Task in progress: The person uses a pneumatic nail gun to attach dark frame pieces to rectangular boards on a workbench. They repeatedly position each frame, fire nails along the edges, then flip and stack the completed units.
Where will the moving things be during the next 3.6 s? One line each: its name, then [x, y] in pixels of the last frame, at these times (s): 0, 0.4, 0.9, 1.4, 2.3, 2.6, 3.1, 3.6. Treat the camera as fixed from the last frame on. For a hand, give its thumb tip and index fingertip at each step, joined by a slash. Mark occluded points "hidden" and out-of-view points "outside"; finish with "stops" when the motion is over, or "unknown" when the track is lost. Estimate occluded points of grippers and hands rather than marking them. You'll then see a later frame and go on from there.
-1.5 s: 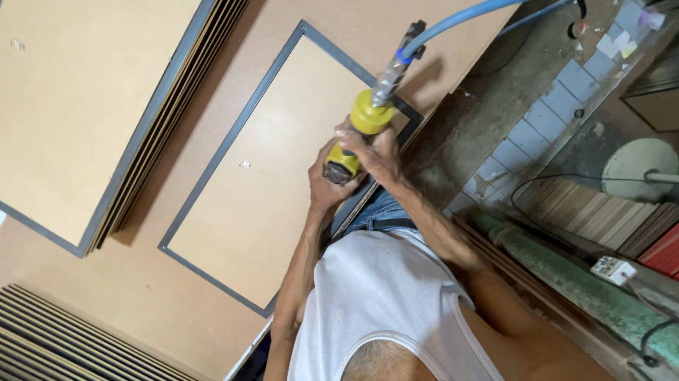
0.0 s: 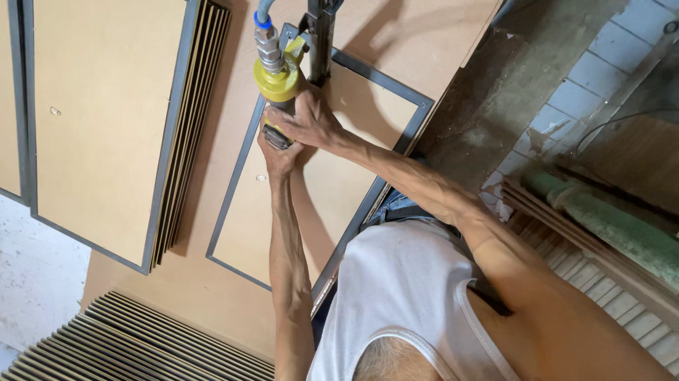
yellow pneumatic nail gun: [289, 85] [292, 87] [324, 106] [390, 50] [305, 72] [303, 91] [263, 175] [257, 180]
rectangular board with dark frame: [313, 180] [313, 180] [313, 180] [307, 186] [307, 200] [308, 198] [297, 195] [290, 200]
left hand: [304, 136]/[285, 114] [302, 140]/[290, 117] [300, 157]/[265, 136] [258, 160]/[249, 160] [269, 145]/[256, 154] [270, 143]/[258, 151] [252, 183]/[239, 189] [250, 183]/[239, 191]
right hand: [270, 111]/[275, 85] [272, 117]/[274, 94] [315, 132]/[306, 116] [385, 55]/[396, 40] [308, 77]/[307, 71] [312, 99]/[309, 91] [269, 181]/[264, 170] [263, 183]/[256, 175]

